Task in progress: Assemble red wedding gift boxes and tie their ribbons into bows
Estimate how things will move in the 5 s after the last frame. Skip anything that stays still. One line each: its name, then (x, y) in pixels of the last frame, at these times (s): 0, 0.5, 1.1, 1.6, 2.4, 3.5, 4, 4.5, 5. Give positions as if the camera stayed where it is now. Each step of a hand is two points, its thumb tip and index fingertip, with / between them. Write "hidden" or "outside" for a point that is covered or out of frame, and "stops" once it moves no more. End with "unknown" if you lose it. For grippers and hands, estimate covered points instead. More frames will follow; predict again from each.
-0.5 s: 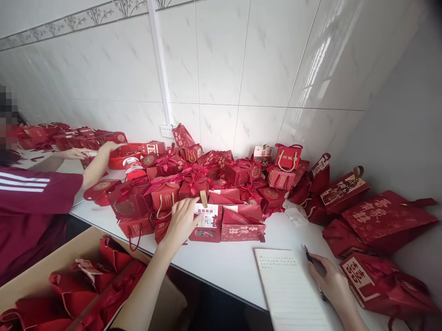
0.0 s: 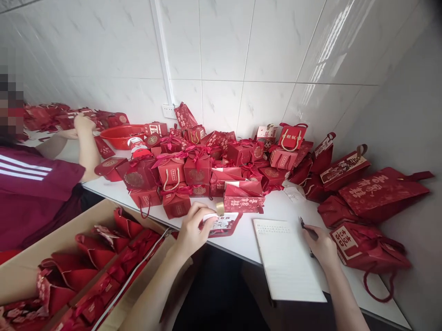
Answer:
red window gift box with white flap and gold handle: (221, 222) (225, 222) (223, 223) (230, 215) (229, 206) (228, 214) (232, 212) (231, 216) (228, 219)
lined notepad: (287, 257) (276, 257) (280, 235) stops
left hand: (212, 215)/(214, 217) (219, 207)/(219, 206) (220, 211)/(218, 205) (226, 205)/(225, 196) (221, 227)/(224, 206) (217, 223)/(218, 212) (222, 229)/(224, 214) (215, 209)/(213, 195) (226, 197)/(228, 199)
right hand: (304, 227)/(303, 228) (271, 255)/(270, 246) (273, 256)/(274, 256) (271, 244)/(277, 248) (280, 248)/(277, 251) (279, 254)/(271, 250) (274, 250)/(272, 240) (274, 247)/(271, 240) (237, 197)/(235, 199)

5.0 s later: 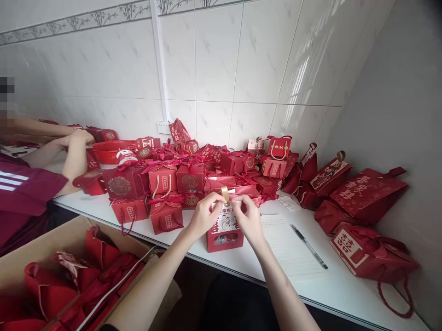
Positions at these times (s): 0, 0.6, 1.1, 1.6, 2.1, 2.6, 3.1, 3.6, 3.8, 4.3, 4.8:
red window gift box with white flap and gold handle: (225, 227) (220, 231) (219, 231) (221, 231) (197, 223) (200, 226) stops
left hand: (222, 201)/(224, 203) (219, 209)/(227, 199) (220, 205)/(227, 200) (217, 210)/(226, 199) (193, 205)/(201, 193) (197, 206)/(204, 197) stops
right hand: (234, 199)/(231, 203) (225, 205)/(229, 210) (228, 207)/(229, 211) (227, 208)/(229, 212) (205, 199)/(205, 203) (206, 205)/(205, 206) stops

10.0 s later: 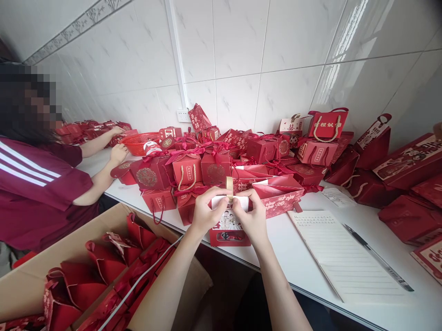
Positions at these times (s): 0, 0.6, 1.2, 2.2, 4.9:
left hand: (227, 198)/(232, 195) (228, 199)/(232, 196) (227, 198)/(231, 196) (225, 198)/(230, 196) (235, 253)/(185, 201)

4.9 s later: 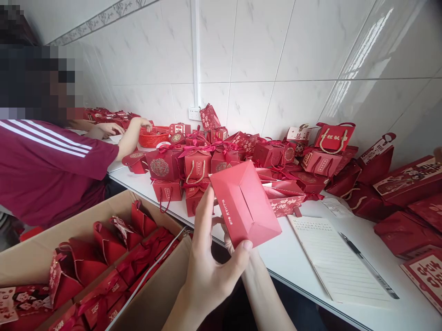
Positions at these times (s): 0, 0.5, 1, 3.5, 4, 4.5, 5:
red window gift box with white flap and gold handle: (244, 206) (236, 217) (234, 217) (233, 223) (237, 225) (220, 226) (237, 252)
left hand: (244, 238)/(203, 188) (212, 206)/(204, 190) (192, 223)/(203, 203) (228, 246)/(206, 201) (230, 256)/(209, 203) (204, 273)/(188, 210) (214, 306)/(208, 250)

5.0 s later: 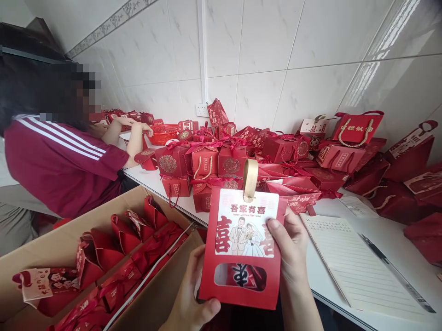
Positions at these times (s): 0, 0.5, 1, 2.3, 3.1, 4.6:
red window gift box with white flap and gold handle: (243, 248) (206, 247) (172, 246) hidden hidden hidden
black and clear pen: (394, 271) (394, 271) (394, 271) (394, 271) (389, 240) (374, 221)
left hand: (219, 301)/(214, 245) outside (104, 242)/(132, 227) unknown

